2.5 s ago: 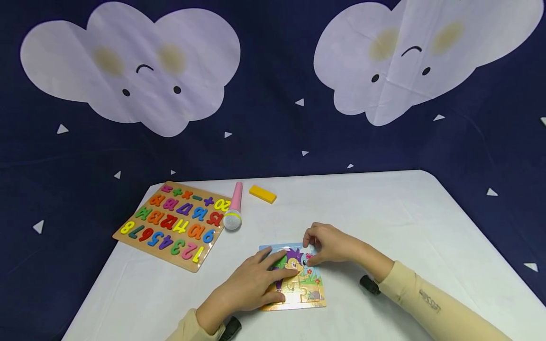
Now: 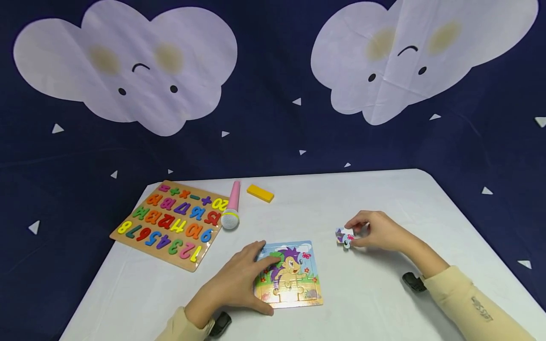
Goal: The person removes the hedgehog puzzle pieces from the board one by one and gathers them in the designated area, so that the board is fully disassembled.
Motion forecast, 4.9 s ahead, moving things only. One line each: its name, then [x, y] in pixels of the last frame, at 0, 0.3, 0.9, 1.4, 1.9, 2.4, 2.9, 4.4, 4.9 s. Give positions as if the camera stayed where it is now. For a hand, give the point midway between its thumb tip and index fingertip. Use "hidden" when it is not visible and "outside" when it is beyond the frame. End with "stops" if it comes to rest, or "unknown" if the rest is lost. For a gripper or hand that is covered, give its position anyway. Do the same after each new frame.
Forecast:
puzzle piece with pink butterfly: [345, 237] [361, 234] [385, 235] stops
purple and green puzzle piece: [286, 254] [286, 254] [286, 254] [286, 254] [286, 254] [286, 254] [286, 254] [274, 253] [275, 252]
right hand: [349, 238] [365, 234] [389, 237] [393, 235] [393, 236] [384, 228] [334, 235] [283, 255] [283, 255]

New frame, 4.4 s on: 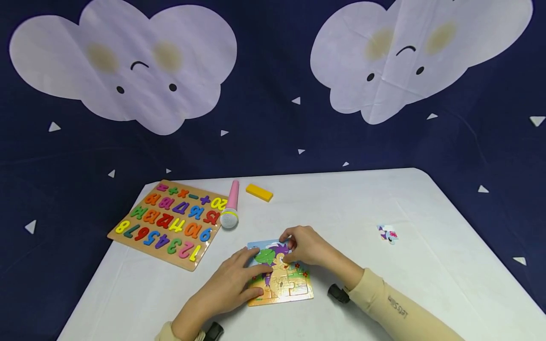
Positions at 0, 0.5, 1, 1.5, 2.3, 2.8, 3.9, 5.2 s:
purple and green puzzle piece: [277, 250] [278, 249] [279, 250] [280, 248] [294, 239] [330, 230] [353, 231] [352, 232]
right hand: [283, 254] [282, 253] [282, 254] [281, 252] [301, 242] [335, 233] [358, 233] [356, 232]

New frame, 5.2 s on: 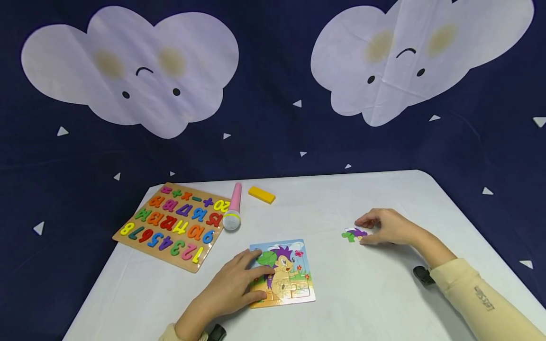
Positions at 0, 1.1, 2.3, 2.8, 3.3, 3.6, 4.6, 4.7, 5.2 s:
left hand: [273, 284] [257, 266] stops
right hand: [358, 234] [292, 239] [266, 253] [264, 256] [265, 253] [264, 259] stops

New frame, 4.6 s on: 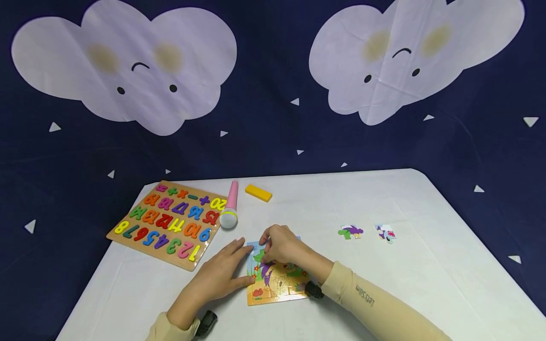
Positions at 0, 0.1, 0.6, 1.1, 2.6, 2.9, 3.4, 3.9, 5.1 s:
blue and green puzzle piece: [259, 253] [259, 253] [259, 253] [260, 252] [261, 249] [274, 244] [300, 234] [320, 233] [320, 234]
right hand: [262, 256] [262, 257] [262, 256] [263, 256] [266, 250] [277, 245] [303, 236] [323, 235] [323, 235]

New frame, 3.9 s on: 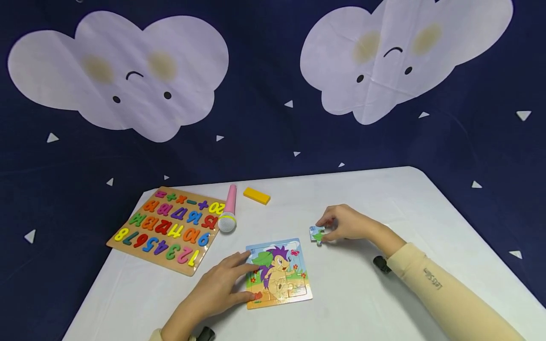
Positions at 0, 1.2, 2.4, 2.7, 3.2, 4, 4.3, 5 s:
left hand: [260, 285] [260, 285] [271, 288] [274, 291] [274, 295] stops
right hand: [321, 235] [321, 236] [312, 237] [299, 250] [290, 264] [290, 270] stops

